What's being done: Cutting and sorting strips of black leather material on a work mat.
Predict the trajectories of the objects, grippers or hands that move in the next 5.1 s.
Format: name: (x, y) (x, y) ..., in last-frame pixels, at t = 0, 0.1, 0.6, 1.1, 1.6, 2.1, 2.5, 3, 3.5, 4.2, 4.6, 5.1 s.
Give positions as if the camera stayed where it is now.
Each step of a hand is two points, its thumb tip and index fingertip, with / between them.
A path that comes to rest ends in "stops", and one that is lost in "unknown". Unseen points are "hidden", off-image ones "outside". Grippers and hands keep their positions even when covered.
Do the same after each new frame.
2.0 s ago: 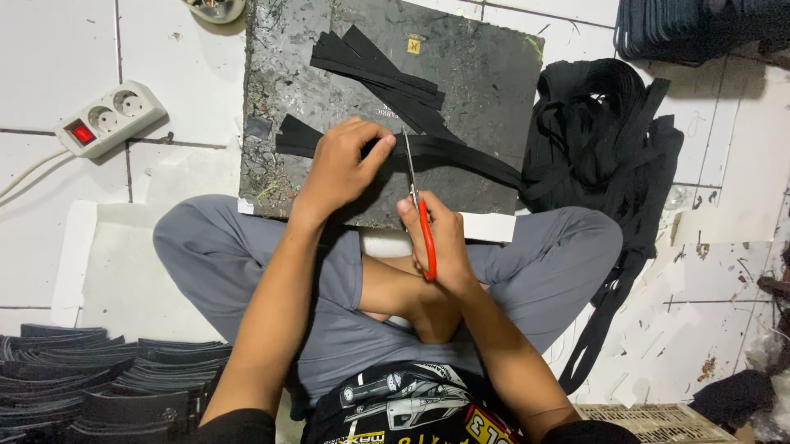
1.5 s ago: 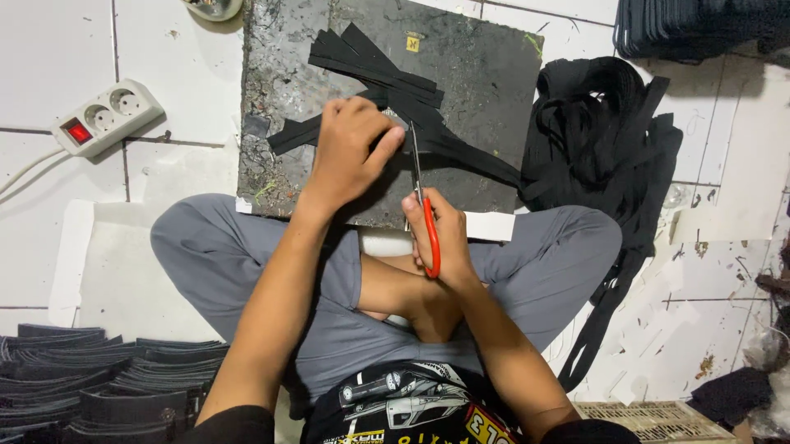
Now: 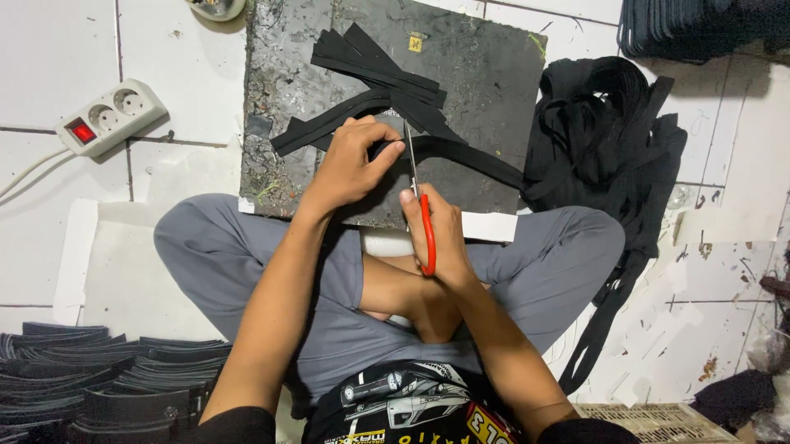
scissors with red and yellow handles: (420, 200) (419, 200) (448, 169) (453, 84) (460, 88) stops
long black strip: (472, 157) (472, 157) (472, 157) (472, 157) (471, 147) (498, 186) (493, 188) (489, 185) (493, 185) (494, 190) (496, 189) (433, 154)
short black strip: (377, 148) (376, 148) (372, 142) (376, 143) (374, 128) (376, 147) (378, 163) (386, 158) (399, 151) (378, 134) (370, 131) (368, 135)
left hand: (400, 147)/(394, 147) (400, 147)/(392, 147) (393, 139)/(386, 137) (386, 135)/(384, 129) (388, 131)/(390, 127) (333, 100)/(346, 93) (384, 127)/(384, 132) (382, 126)/(388, 128) (374, 126)/(362, 108) (346, 107)/(356, 117) (342, 105)/(353, 103) (349, 108)/(355, 107)
right hand: (405, 192)/(413, 216) (405, 191)/(413, 217) (427, 174)/(444, 169) (460, 111)/(462, 81) (435, 142)/(438, 134) (427, 131)/(429, 126) (416, 138)/(421, 132) (397, 151)/(402, 133) (404, 147)/(409, 129) (393, 175)/(406, 125) (418, 156)/(409, 152) (418, 157)/(419, 135)

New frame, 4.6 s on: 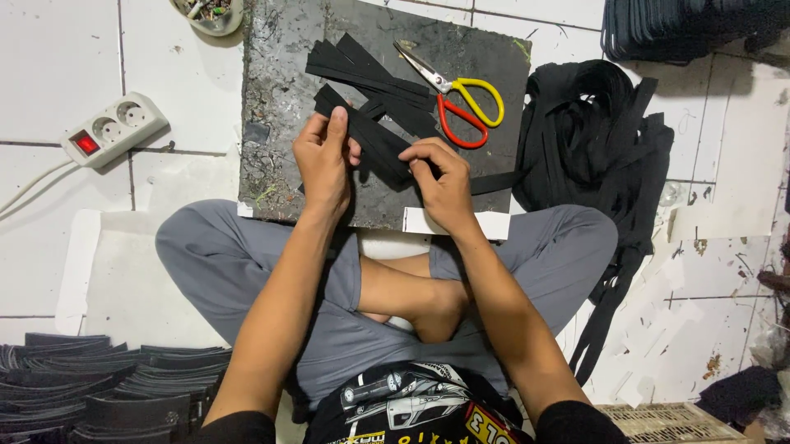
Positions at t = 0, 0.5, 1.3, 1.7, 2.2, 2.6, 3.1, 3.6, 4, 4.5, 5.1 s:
long black strip: (488, 183) (426, 150) (448, 138) (447, 148) (473, 164) (471, 170) (429, 177) (427, 160) (444, 149) (472, 161) (496, 168)
short black strip: (368, 136) (365, 139) (363, 141) (382, 163) (383, 148) (372, 140) (349, 131) (331, 128) (275, 123) (279, 125) (372, 140)
left hand: (340, 111)/(351, 109) (347, 114)/(353, 113) (341, 117)/(347, 122) (366, 131)/(374, 140) (377, 134)/(382, 139) (350, 118)/(362, 122) (324, 111)/(335, 116) (307, 107)/(320, 117) (239, 106)/(254, 114) (231, 110)/(251, 116) (365, 143)/(367, 144)
right hand: (415, 158)/(406, 154) (414, 160)/(415, 139) (457, 142)/(455, 126) (429, 142)/(434, 125) (411, 180)/(406, 175) (411, 169)/(406, 149) (419, 187)/(430, 164) (470, 178)/(476, 173) (541, 173)/(544, 149) (562, 179)/(581, 135) (397, 171)/(402, 139)

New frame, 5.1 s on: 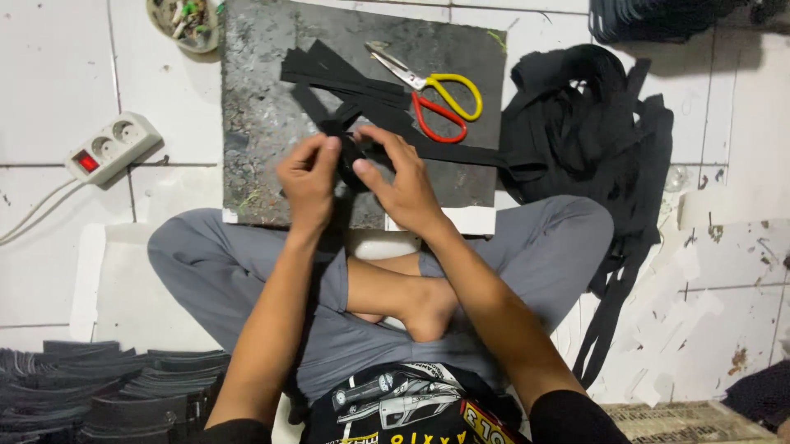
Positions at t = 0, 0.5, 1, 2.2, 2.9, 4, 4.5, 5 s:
long black strip: (457, 154) (413, 154) (416, 150) (429, 151) (428, 151) (441, 115) (411, 118) (412, 116)
short black strip: (336, 138) (334, 159) (346, 138) (338, 151) (342, 157) (307, 137) (335, 154) (338, 153)
left hand: (333, 142)/(336, 143) (320, 132)/(329, 128) (334, 142)/(335, 118) (333, 141)/(345, 148) (322, 135)/(335, 156) (262, 122)/(284, 144) (304, 130)/(317, 143) (309, 133)/(317, 135)
right hand: (359, 166)/(362, 134) (335, 170)/(337, 156) (354, 139)/(352, 142) (349, 144)/(355, 145) (344, 156)/(357, 158) (354, 160)/(367, 118) (329, 155)/(333, 156) (332, 154)/(334, 161)

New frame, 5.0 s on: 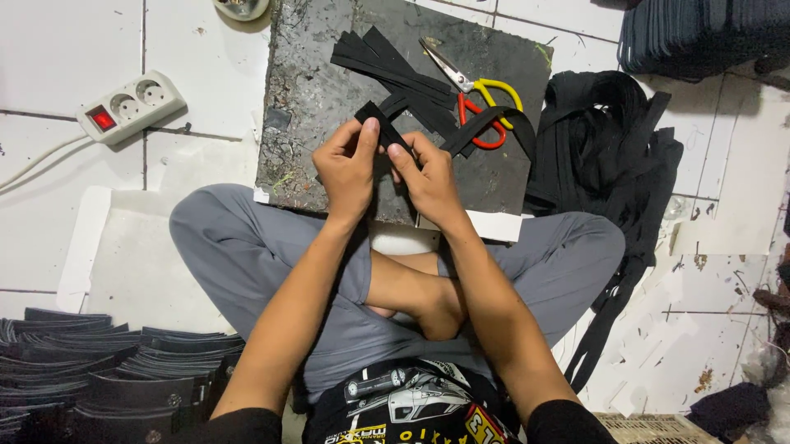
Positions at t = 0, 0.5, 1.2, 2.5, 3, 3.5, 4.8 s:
long black strip: (481, 123) (480, 123) (480, 123) (494, 142) (493, 142) (494, 142) (500, 149)
short black strip: (397, 148) (399, 148) (398, 148) (375, 130) (376, 129) (375, 129) (365, 126)
left hand: (373, 124)/(377, 126) (377, 124)/(381, 122) (378, 122)/(382, 128) (339, 104)/(348, 123) (341, 104)/(350, 125) (338, 102)/(347, 129) (316, 97)/(326, 128)
right hand: (393, 148)/(390, 155) (393, 148)/(397, 161) (394, 148)/(395, 157) (418, 161)/(417, 171) (418, 162)/(416, 166) (419, 158)/(418, 169) (428, 162)/(428, 171)

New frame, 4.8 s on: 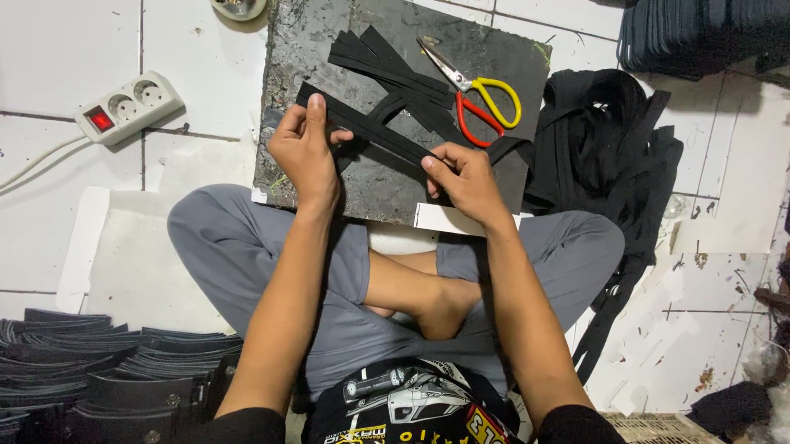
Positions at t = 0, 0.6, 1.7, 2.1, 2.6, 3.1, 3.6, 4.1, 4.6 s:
scissors with red and yellow handles: (470, 90) (470, 90) (470, 90) (470, 90) (470, 90) (474, 92) (470, 88) (441, 213) (426, 218)
long black strip: (499, 148) (500, 148) (505, 144) (503, 144) (460, 165) (463, 156) (467, 152) (477, 147) (477, 145)
short black strip: (363, 126) (363, 126) (370, 140) (368, 143) (357, 144) (347, 145) (348, 143) (343, 139) (349, 144)
left hand: (313, 97)/(324, 128) (312, 95)/(324, 127) (412, 148)/(413, 128) (419, 173)/(412, 166) (413, 158)/(402, 157) (406, 154)/(394, 155) (406, 150)/(395, 149) (401, 144)/(391, 141) (397, 144)/(390, 142)
right hand: (426, 162)/(427, 171) (430, 161)/(430, 171) (428, 169)/(432, 180) (426, 176)/(428, 184) (447, 165)/(456, 178) (493, 111)/(504, 101) (484, 112)/(489, 58) (429, 214)/(422, 214) (411, 216)/(409, 224)

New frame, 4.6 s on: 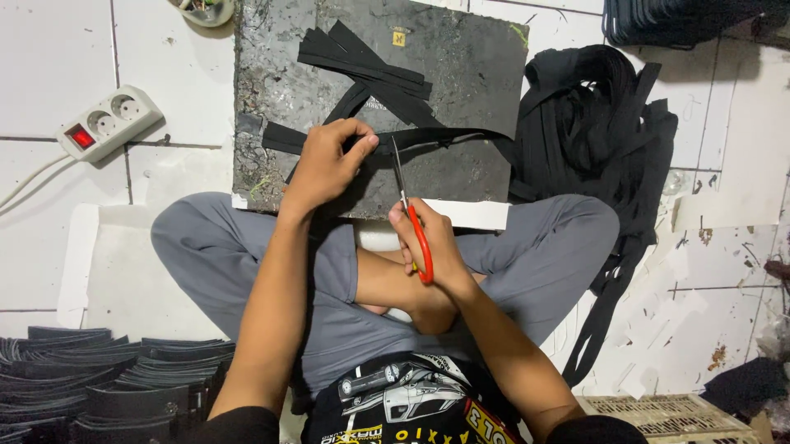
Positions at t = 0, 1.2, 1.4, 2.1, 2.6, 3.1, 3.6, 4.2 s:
scissors with red and yellow handles: (409, 212) (405, 205) (404, 205) (405, 202) (409, 195) (433, 131) (421, 71) (439, 70)
long black strip: (447, 134) (441, 134) (442, 134) (443, 136) (466, 113) stops
short black strip: (325, 143) (328, 146) (328, 146) (328, 146) (326, 150) (324, 142) (328, 141) (349, 146)
left hand: (373, 139)/(367, 138) (378, 142)/(371, 139) (378, 142)/(371, 139) (379, 147)/(374, 143) (378, 144)/(372, 139) (377, 134)/(371, 131) (381, 137)/(382, 125) (428, 168)/(427, 149)
right hand: (392, 211)/(392, 219) (386, 203)/(388, 211) (387, 203)/(389, 212) (390, 197)/(396, 219) (393, 192)/(398, 209) (425, 142)/(439, 120) (422, 87)/(433, 57) (438, 164)/(438, 168)

